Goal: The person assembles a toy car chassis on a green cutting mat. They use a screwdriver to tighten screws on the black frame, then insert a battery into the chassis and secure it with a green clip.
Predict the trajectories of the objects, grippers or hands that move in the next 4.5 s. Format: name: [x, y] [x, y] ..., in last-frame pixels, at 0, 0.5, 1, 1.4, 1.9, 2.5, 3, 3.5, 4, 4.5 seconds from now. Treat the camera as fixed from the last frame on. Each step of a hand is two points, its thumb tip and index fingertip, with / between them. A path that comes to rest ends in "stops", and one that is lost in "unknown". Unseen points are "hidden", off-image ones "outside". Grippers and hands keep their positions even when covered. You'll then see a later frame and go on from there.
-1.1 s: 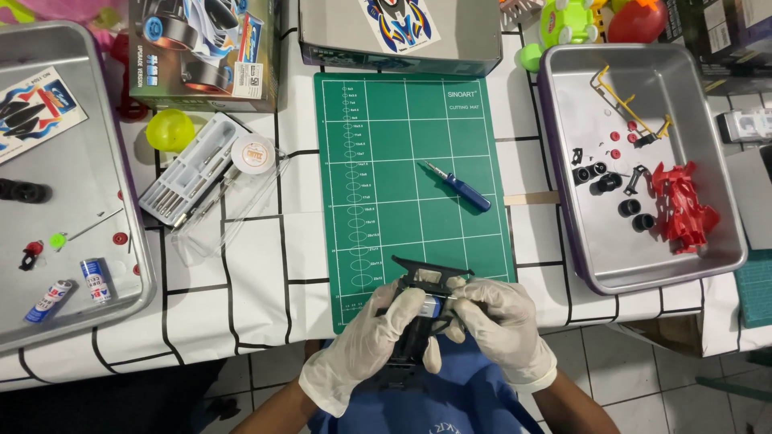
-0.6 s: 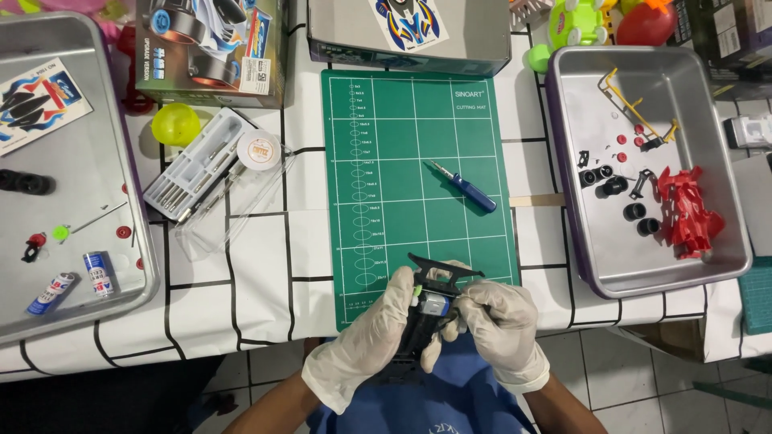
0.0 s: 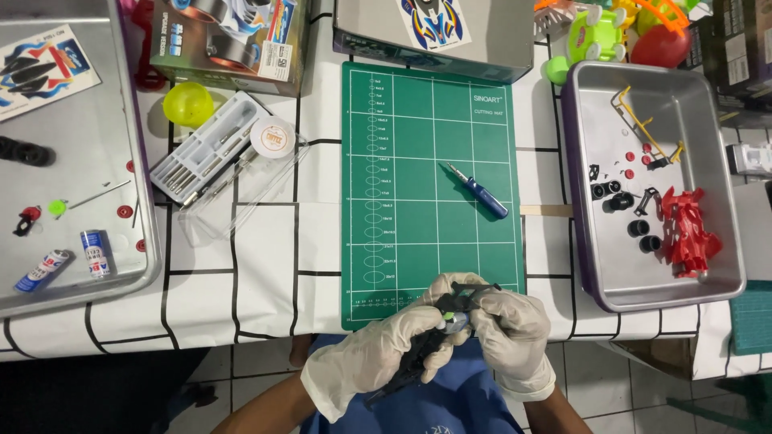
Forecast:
black toy car chassis: [431, 339] [435, 341] [438, 335] [434, 321] [451, 316] [449, 293] [443, 248] [436, 245] [439, 237] [446, 236]
blue and white AA battery: [41, 270] [41, 270] [41, 270] [41, 270] [41, 270] [41, 270] [41, 270] [41, 270] [35, 278] [29, 288]
blue and white AA battery: [95, 253] [95, 253] [95, 253] [95, 253] [95, 253] [95, 253] [95, 253] [95, 253] [95, 253] [46, 257]
left hand: [448, 313]/[458, 336] [447, 326]/[429, 339] [417, 315]/[448, 311] [426, 288]/[470, 298] [432, 283]/[473, 295] [420, 251]/[473, 250] [438, 216]/[470, 216] [381, 231]/[357, 217] [76, 241]/[54, 244] [79, 268]/[59, 250]
right hand: [478, 308]/[485, 311] [493, 315]/[494, 310] [484, 315]/[485, 308] [477, 291]/[477, 296] [480, 291]/[483, 298] [488, 266]/[478, 253] [448, 292]/[452, 257] [457, 273]/[467, 257] [455, 265]/[460, 253] [536, 288]/[539, 270]

